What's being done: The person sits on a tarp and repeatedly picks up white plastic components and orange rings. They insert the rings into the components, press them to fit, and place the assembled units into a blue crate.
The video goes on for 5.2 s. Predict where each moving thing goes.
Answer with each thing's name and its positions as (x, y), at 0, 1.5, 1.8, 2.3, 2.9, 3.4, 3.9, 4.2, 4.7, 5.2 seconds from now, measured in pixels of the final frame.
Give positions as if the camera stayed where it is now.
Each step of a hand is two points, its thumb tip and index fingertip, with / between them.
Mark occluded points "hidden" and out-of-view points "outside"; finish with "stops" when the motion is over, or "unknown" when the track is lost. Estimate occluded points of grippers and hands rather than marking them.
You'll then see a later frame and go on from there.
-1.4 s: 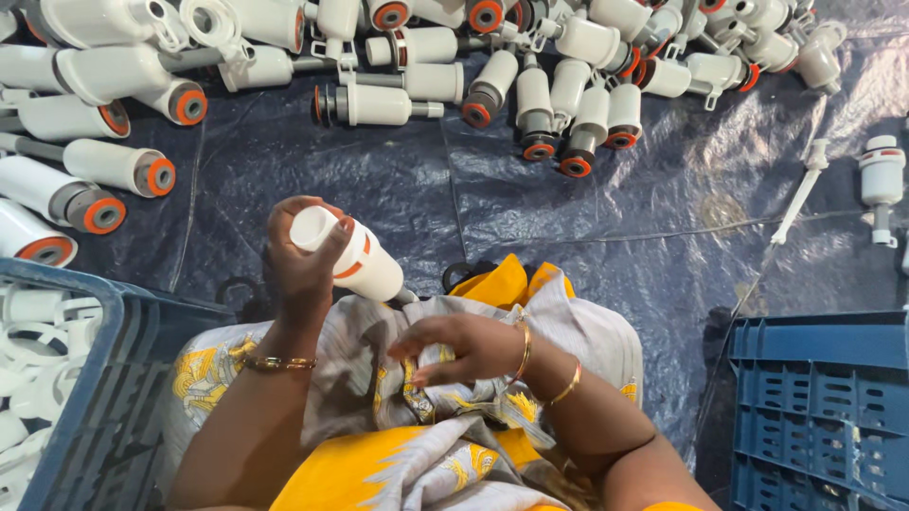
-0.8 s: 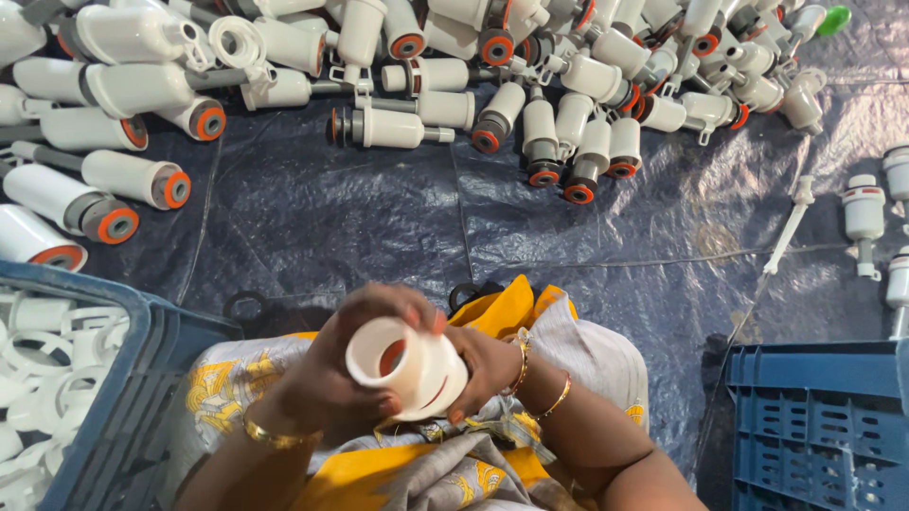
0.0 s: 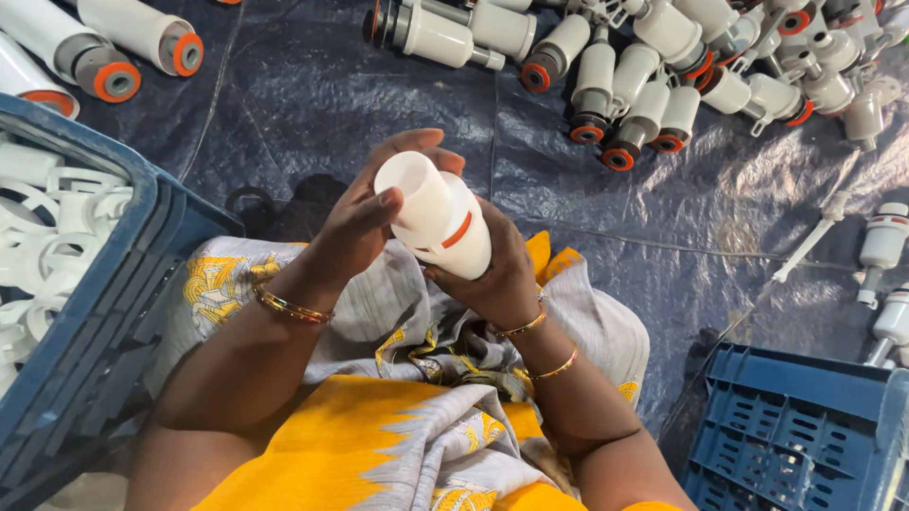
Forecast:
white valve body with grey stem and orange seal: (460, 244) (447, 267) (540, 252) (490, 329) (475, 319) (486, 340) (507, 419) (567, 479) (586, 364) (558, 413)
white slotted outlet cap: (419, 196) (419, 202) (656, 216) (610, 286) (562, 293) (563, 323) (599, 414) (699, 500) (739, 366) (653, 442)
left hand: (396, 199)/(432, 136) (446, 211)/(430, 161) (513, 322)/(503, 187) (478, 392)/(491, 304) (482, 357)/(472, 281) (488, 371)/(489, 310) (505, 472)/(522, 383) outside/(579, 432) (566, 417)/(588, 322) (549, 454)/(565, 361)
right hand: (429, 276)/(473, 204) (441, 303)/(452, 213) (542, 304)/(560, 202) (546, 331)/(562, 232) (540, 338)/(529, 270) (536, 348)/(517, 284) (550, 437)/(522, 392) outside/(615, 505) (640, 376)/(640, 334) (569, 386)/(579, 361)

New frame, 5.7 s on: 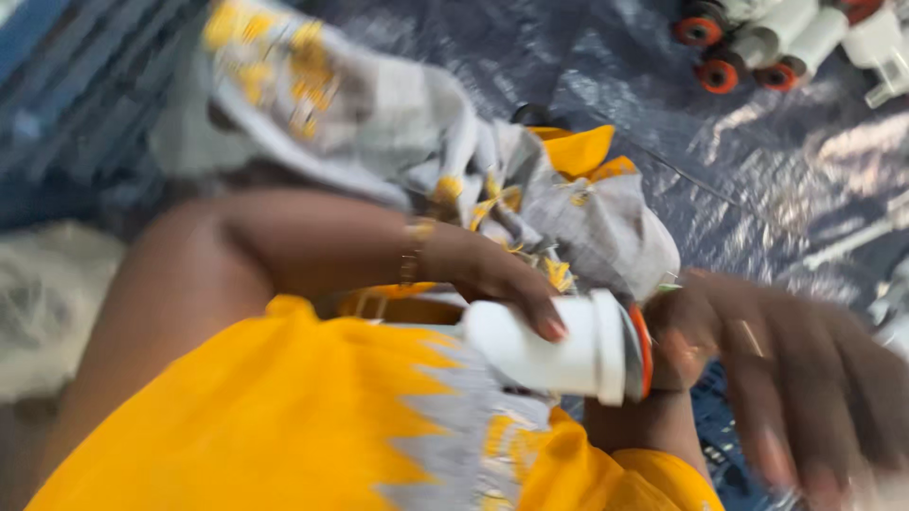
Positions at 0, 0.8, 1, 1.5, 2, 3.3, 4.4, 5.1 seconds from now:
white valve body with grey stem and orange seal: (540, 345) (403, 41) (442, 44) (439, 22) (490, 95) (512, 38) (495, 71) (514, 100)
white slotted outlet cap: (657, 246) (636, 130) (608, 130) (577, 117) (574, 102) (542, 116) (478, 198) (437, 98)
left hand: (555, 334)/(568, 353) (420, 128)/(436, 49) (427, 102)/(491, 37) (424, 91)/(502, 15) (484, 117)/(498, 70) (515, 93)/(520, 78) (488, 192)/(490, 157) (448, 50)/(467, 53)
right hand: (855, 426)/(860, 437) (659, 149)/(599, 101) (617, 143)/(568, 109) (575, 131)/(538, 107) (544, 111)/(551, 92) (563, 145)/(558, 106) (528, 135)/(514, 140) (510, 128)/(536, 87)

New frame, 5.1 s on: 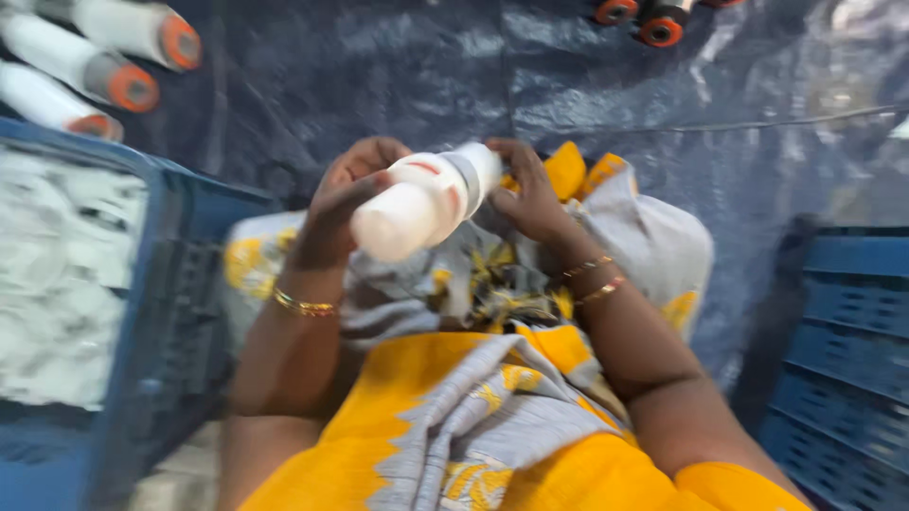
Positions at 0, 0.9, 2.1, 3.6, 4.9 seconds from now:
white valve body with grey stem and orange seal: (476, 170) (453, 186) (456, 199) (440, 181) (376, 159)
white slotted outlet cap: (406, 213) (375, 145) (387, 144) (393, 91) (331, 84)
left hand: (393, 180)/(415, 165) (351, 133)/(363, 117) (394, 126)/(383, 110) (371, 135)/(409, 84) (320, 92)/(345, 77)
right hand: (491, 186)/(496, 142) (453, 227)/(473, 160) (452, 243)/(473, 183) (479, 164)/(415, 197) (424, 158)/(400, 191)

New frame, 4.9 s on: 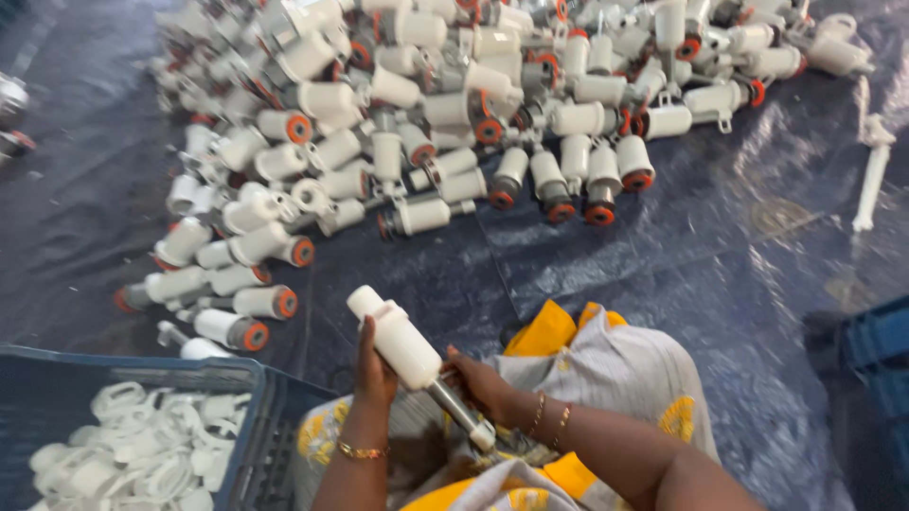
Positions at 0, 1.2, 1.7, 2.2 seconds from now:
white valve body with grey stem and orange seal: (409, 352) (444, 375) (439, 361) (379, 324)
white slotted outlet cap: (372, 308) (389, 345) (390, 315) (325, 298)
left hand: (364, 314)/(383, 302) (415, 358)/(409, 330) (396, 344)/(383, 303) (403, 337)/(388, 307)
right hand: (446, 345)/(433, 375) (456, 408)/(441, 375) (453, 371)/(434, 366) (464, 316)/(471, 299)

